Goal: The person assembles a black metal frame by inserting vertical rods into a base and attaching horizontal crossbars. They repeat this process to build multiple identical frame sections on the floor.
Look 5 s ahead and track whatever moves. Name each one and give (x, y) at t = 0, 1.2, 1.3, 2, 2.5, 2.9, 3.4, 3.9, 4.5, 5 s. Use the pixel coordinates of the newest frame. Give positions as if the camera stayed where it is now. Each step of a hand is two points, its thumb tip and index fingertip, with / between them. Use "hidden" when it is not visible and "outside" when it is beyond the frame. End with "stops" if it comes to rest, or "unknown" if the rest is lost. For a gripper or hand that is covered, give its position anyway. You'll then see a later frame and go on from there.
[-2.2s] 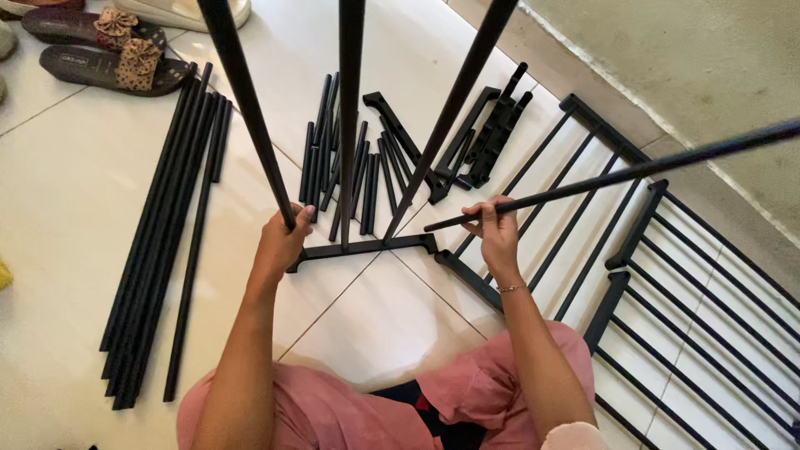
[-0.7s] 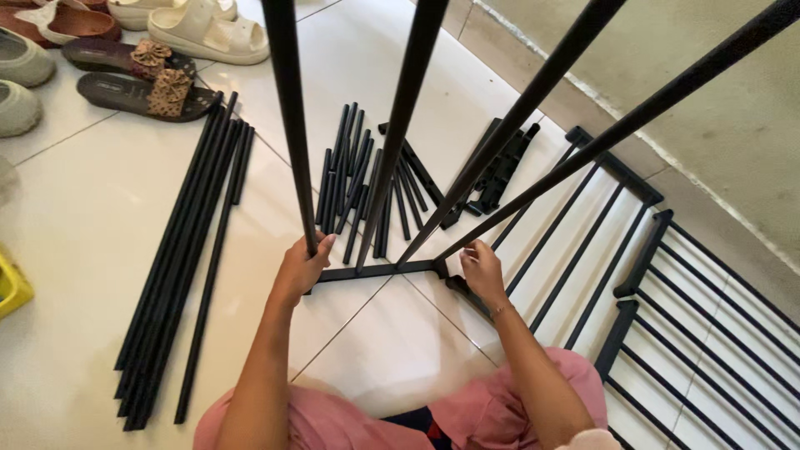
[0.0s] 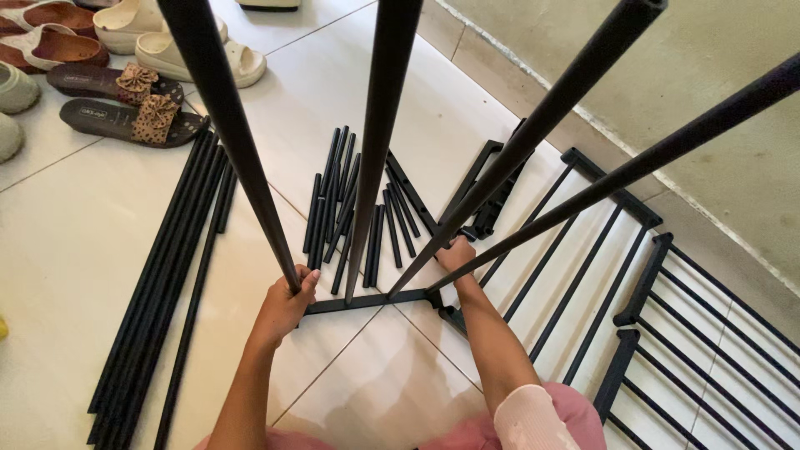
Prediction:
black rack frame (base bar with rods): (369, 200) (401, 243) (407, 241) (368, 327) (392, 307) (411, 321) (428, 319) (425, 321) (417, 329) (413, 314)
black plastic crossbar: (415, 202) outside outside outside (584, 1) outside outside outside outside outside
left hand: (317, 272)/(316, 288) (302, 247)/(268, 193) (302, 230)/(259, 164) (240, 28)/outside (244, 19)/outside (200, 13)/outside (200, 16)/outside (202, 5)/outside unknown
right hand: (431, 244)/(452, 246) outside unknown

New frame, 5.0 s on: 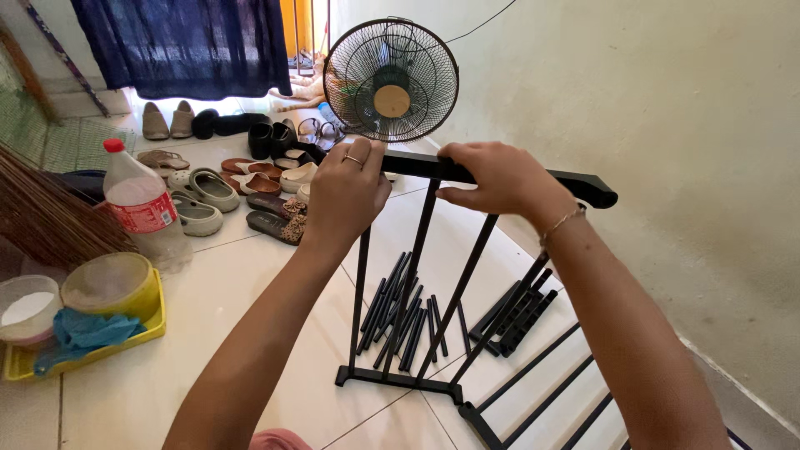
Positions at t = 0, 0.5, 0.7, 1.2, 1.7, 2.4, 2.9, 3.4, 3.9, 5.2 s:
black plastic crossbar: (478, 172) (478, 171) (480, 171) (470, 173) (465, 173) (456, 172) (456, 175) (452, 176) (453, 172) (433, 175)
left hand: (379, 171)/(378, 147) (381, 174)/(377, 148) (382, 175)/(380, 149) (410, 184)/(384, 153) (432, 197)/(413, 152) (433, 197)/(395, 160) (425, 193)/(398, 165) (422, 188)/(400, 163) (425, 184)/(399, 158) (483, 203)/(457, 175)
right hand: (437, 194)/(443, 161) (434, 176)/(447, 177) (436, 174)/(446, 181) (431, 190)/(444, 170) (430, 192)/(438, 154) (480, 211)/(497, 190) (485, 196)/(493, 170) (484, 203)/(512, 179) (485, 204)/(512, 180) (538, 209)/(589, 194)

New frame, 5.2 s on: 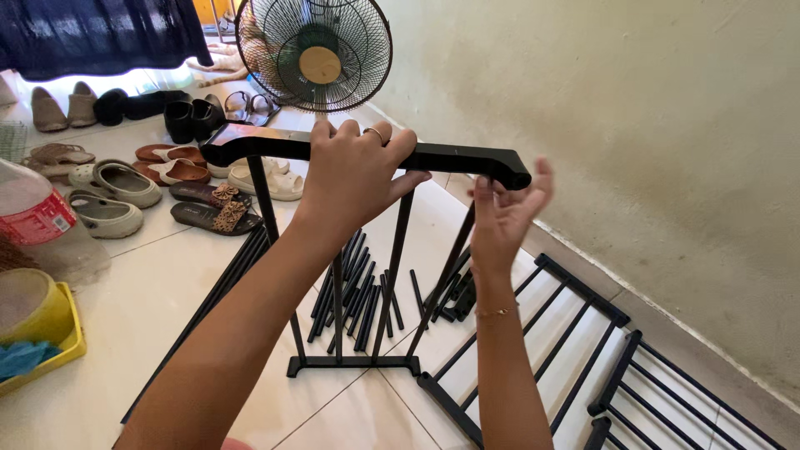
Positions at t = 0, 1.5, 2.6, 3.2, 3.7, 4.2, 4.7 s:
black rack frame (base bar with rods): (365, 275) (370, 272) (375, 267) (383, 259) stops
black plastic crossbar: (369, 150) (377, 150) (380, 146) (387, 137) (390, 139) stops
left hand: (426, 176)/(396, 149) (422, 162)/(398, 160) (421, 150)/(394, 156) (418, 137)/(390, 144) (423, 141)/(392, 147) (419, 155)/(394, 154) (437, 151)/(390, 158)
right hand: (484, 178)/(535, 157) (404, 180)/(402, 177) (406, 176)/(406, 170) (397, 179)/(403, 166) (404, 181)/(411, 171) (408, 177)/(411, 169) (415, 188)/(432, 179)

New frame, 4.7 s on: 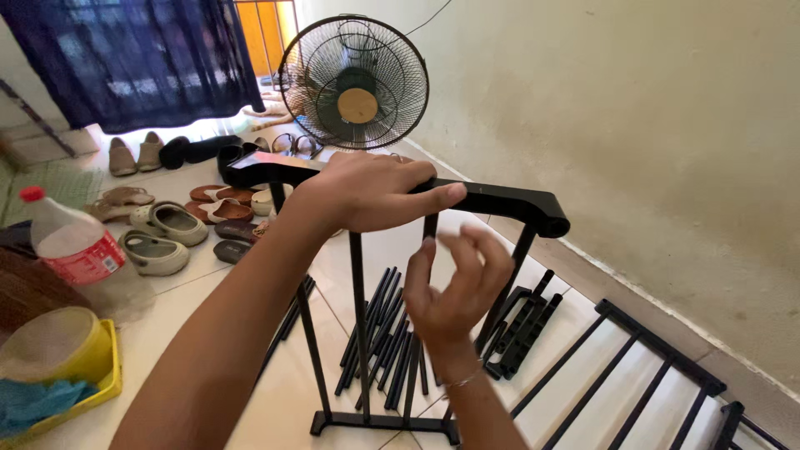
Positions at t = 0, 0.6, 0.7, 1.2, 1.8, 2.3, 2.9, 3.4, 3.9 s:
black rack frame (base bar with rods): (390, 323) (385, 339) (384, 339) (368, 336) (374, 346) (376, 342) (385, 346) stops
long black rod: (495, 312) (495, 312) (495, 312) (495, 312) (495, 312) (495, 312) (472, 338) stops
black plastic crossbar: (398, 186) (405, 208) (404, 208) (414, 204) (405, 202) (391, 206) stops
left hand: (454, 195)/(406, 201) (360, 167)/(322, 211) (354, 167)/(319, 216) (360, 164)/(345, 190) (305, 234)/(302, 182) (307, 224)/(287, 191) (360, 237)/(307, 202) (356, 239)/(299, 205) (355, 234)/(302, 207)
right hand: (429, 239)/(447, 231) (429, 218)/(438, 197) (427, 217)/(438, 199) (365, 231)/(387, 184) (343, 223)/(360, 183) (489, 254)/(527, 247) (497, 231)/(491, 239) (497, 230)/(508, 207) (491, 248)/(562, 201)

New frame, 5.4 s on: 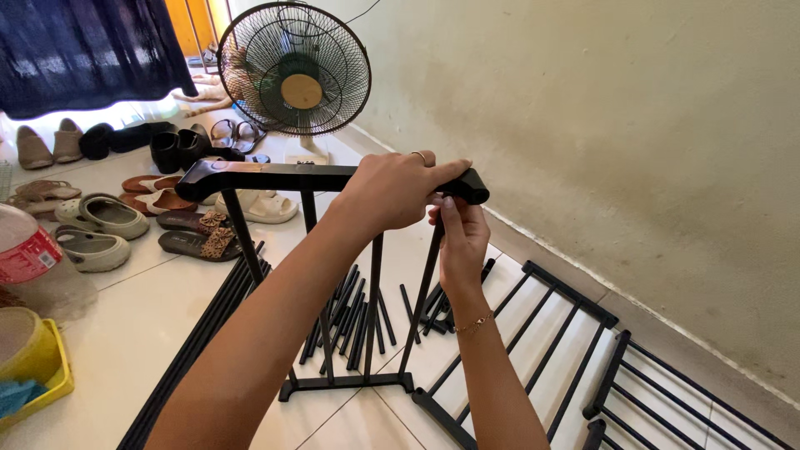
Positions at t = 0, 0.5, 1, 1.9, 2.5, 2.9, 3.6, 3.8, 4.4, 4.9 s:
black rack frame (base bar with rods): (350, 294) (351, 295) (355, 293) (342, 281) (347, 270) (352, 283) (353, 296) (352, 312) (321, 403) outside
long black rod: (425, 288) (427, 287) (428, 284) (428, 284) (428, 284) (428, 284) (439, 297) (440, 314) (374, 384) (533, 436)
black plastic crossbar: (332, 177) (336, 182) (345, 183) (375, 187) (389, 187) (381, 192) (369, 202) (344, 229) (364, 366) outside
left hand: (440, 200)/(465, 163) (434, 210)/(468, 172) (438, 204)/(442, 145) (337, 170)/(308, 193) unknown
right hand: (451, 199)/(444, 192) (451, 201)/(448, 193) (461, 186)/(461, 180) (445, 183)/(457, 186) (435, 221)/(454, 184) (424, 216)/(454, 192) (445, 213)/(477, 217) (445, 245)/(475, 242) (511, 379)/(505, 340) outside

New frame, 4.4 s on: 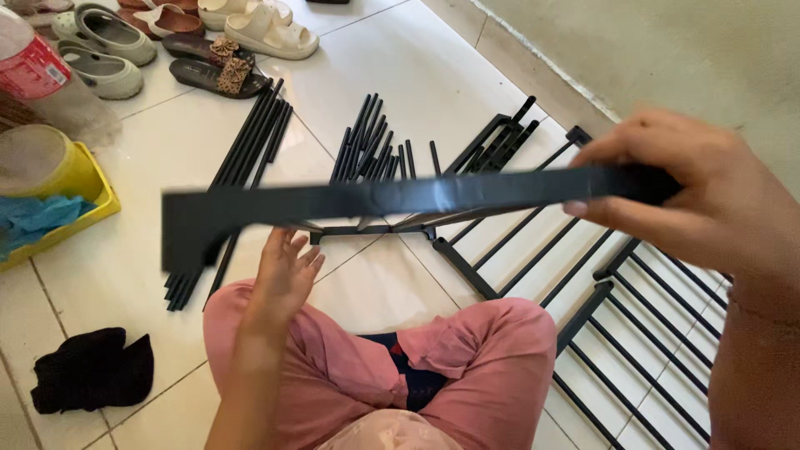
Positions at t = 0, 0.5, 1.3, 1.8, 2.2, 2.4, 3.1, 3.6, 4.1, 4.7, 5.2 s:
black rack frame (base bar with rods): (375, 225) (437, 301) (639, 255) (609, 242) (605, 230) (604, 226) (591, 222) (596, 215) stops
long black rod: (419, 220) (558, 280) (721, 220) (666, 223) (645, 211) (644, 207) (619, 203) (619, 194) (624, 193) (627, 201) (626, 193)
black plastic crossbar: (419, 195) (532, 421) outside (758, 403) (747, 353) (732, 338) (696, 317) (704, 304) (714, 300) (720, 301) (713, 294)
left hand: (283, 229)/(298, 227) (330, 269)/(321, 234) (580, 264)/(559, 221) (607, 290)/(595, 262) (621, 282)/(610, 258) (625, 273)/(615, 250) (585, 276)/(578, 246) (573, 277)/(567, 243) (569, 274)/(560, 244) (571, 271)/(565, 243) (577, 277)/(574, 249)
right hand: (580, 214)/(580, 175) (661, 403)/(648, 358) outside (780, 373)/(790, 357) (731, 328)/(765, 313) (715, 316)/(741, 306) (679, 304)/(695, 300) (671, 332)/(695, 332) (679, 333)/(700, 332) (687, 341)/(702, 341) (681, 329)/(696, 330)

